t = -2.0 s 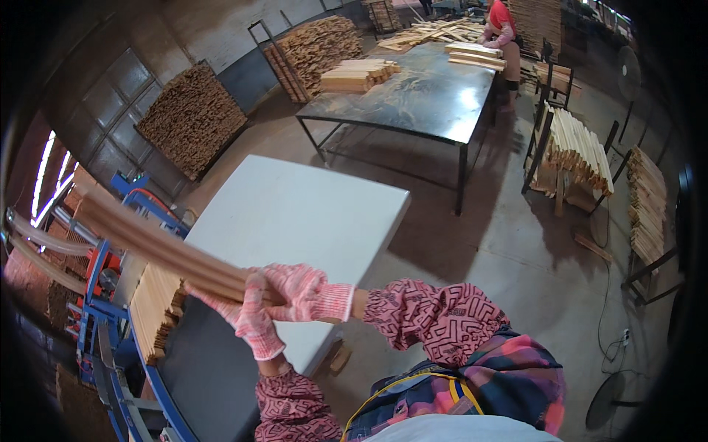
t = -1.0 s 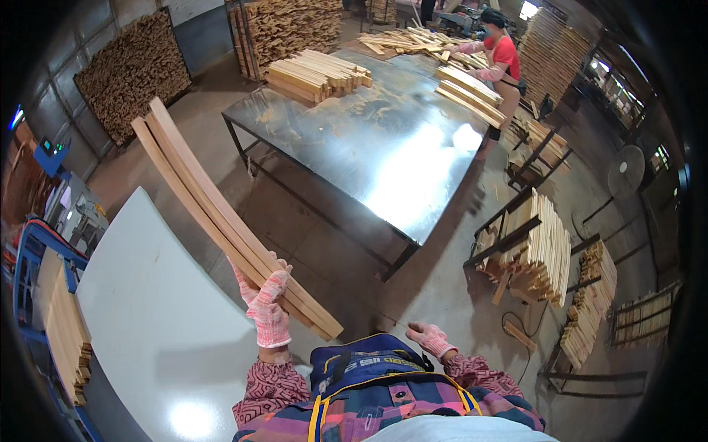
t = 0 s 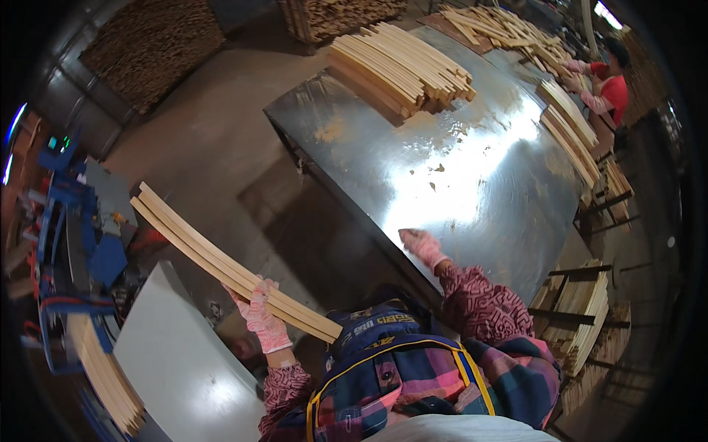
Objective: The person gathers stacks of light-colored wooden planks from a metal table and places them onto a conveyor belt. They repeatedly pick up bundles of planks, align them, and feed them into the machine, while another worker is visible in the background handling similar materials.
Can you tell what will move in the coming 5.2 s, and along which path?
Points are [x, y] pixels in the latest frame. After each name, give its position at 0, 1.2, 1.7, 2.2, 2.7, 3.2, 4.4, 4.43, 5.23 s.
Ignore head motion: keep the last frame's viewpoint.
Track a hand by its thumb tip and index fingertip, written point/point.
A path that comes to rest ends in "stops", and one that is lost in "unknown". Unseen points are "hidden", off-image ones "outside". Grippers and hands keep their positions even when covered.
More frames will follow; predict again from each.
small bundle of wooden planks: [230, 272] [346, 85] [359, 75] [374, 27] stops
single brownish wooden plank: hidden [374, 72] [360, 64] [335, 63] [327, 62] [329, 76] [326, 67] [326, 69] [333, 67]
left hand: [262, 287]/[234, 277] [355, 109]/[339, 111] [359, 102]/[361, 107] [350, 69]/[351, 71] [357, 78]/[348, 75] [343, 87]/[338, 92] [346, 81]/[342, 84] [346, 82]/[342, 85] [350, 75]/[351, 77]
right hand: [403, 235]/[404, 236] [422, 84]/[418, 94] [405, 93]/[404, 101] [389, 95]/[375, 108] [382, 108]/[374, 122] [371, 99]/[374, 112] [505, 306]/[493, 303] [504, 298]/[492, 292] [389, 96]/[382, 107]

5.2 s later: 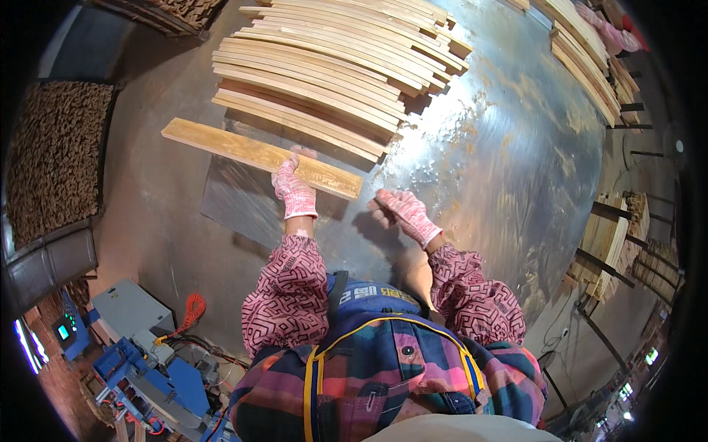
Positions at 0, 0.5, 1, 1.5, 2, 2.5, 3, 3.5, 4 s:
single brownish wooden plank: [261, 156] [258, 153] [285, 143] [283, 142] hidden hidden hidden hidden hidden
large stack of light wooden planks: [313, 77] [313, 77] [313, 77] [312, 79] [307, 95] [292, 105] [308, 146] [393, 244] [393, 244]
left hand: [294, 156]/[296, 149] [295, 156]/[296, 153] [311, 139]/[297, 151] [305, 141]/[298, 151] [293, 149]/[282, 153] [264, 159]/[243, 158] [295, 186]/[263, 179] [370, 271]/[334, 252] [350, 261]/[328, 252]
right hand: [379, 194]/[374, 207] [377, 191]/[377, 203] [451, 117]/[487, 91] [456, 89]/[448, 83] [434, 116]/[431, 105] [355, 58]/[371, 48] [390, 137]/[387, 111] [460, 250]/[461, 240] [456, 216]/[460, 198]

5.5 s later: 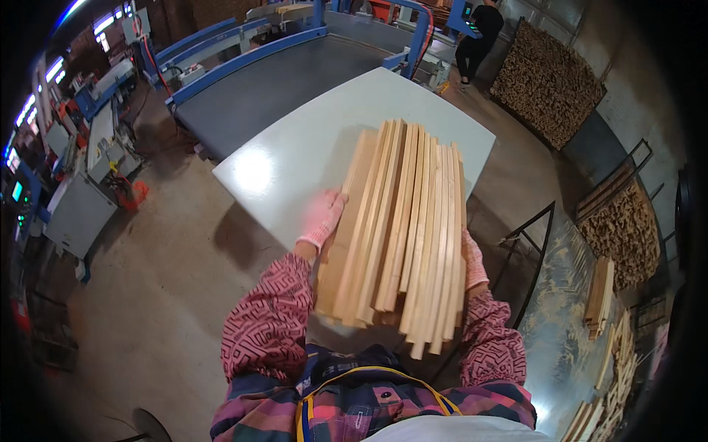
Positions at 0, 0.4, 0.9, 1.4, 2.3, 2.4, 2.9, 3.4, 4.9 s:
large stack of light wooden planks: [400, 227] [333, 193] [259, 121] [194, 80] [182, 56] [179, 52] [202, 70] [210, 82] [293, 95]
left hand: [346, 200]/[338, 188] [332, 186]/[323, 169] [265, 145]/[274, 140] [205, 95]/[210, 97] [201, 75]/[211, 76] [199, 76]/[212, 72] [234, 102]/[241, 90] [237, 102]/[243, 91] [464, 331]/[463, 324]
right hand: [468, 230]/[454, 223] [434, 228]/[421, 224] [361, 173]/[353, 174] [251, 104]/[257, 109] [221, 76]/[232, 82] [220, 75]/[229, 77] [252, 115]/[277, 118] [216, 160]/[233, 154] [399, 423]/[392, 425]

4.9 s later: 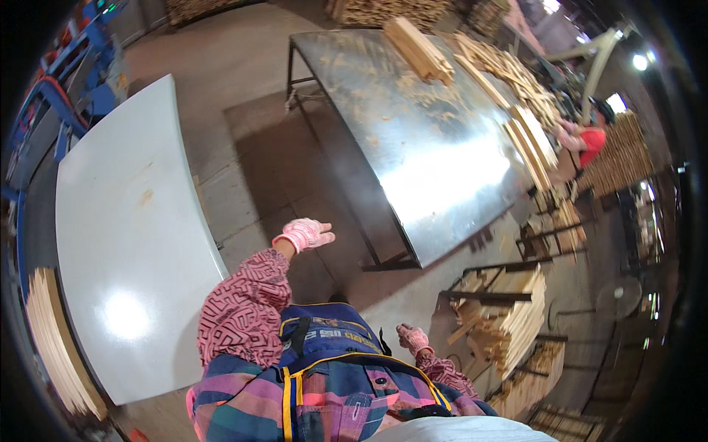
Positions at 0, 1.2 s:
left hand: [329, 239]/[324, 229] [297, 83]/[289, 84]
right hand: [398, 327]/[397, 331] [404, 102]/[411, 104]

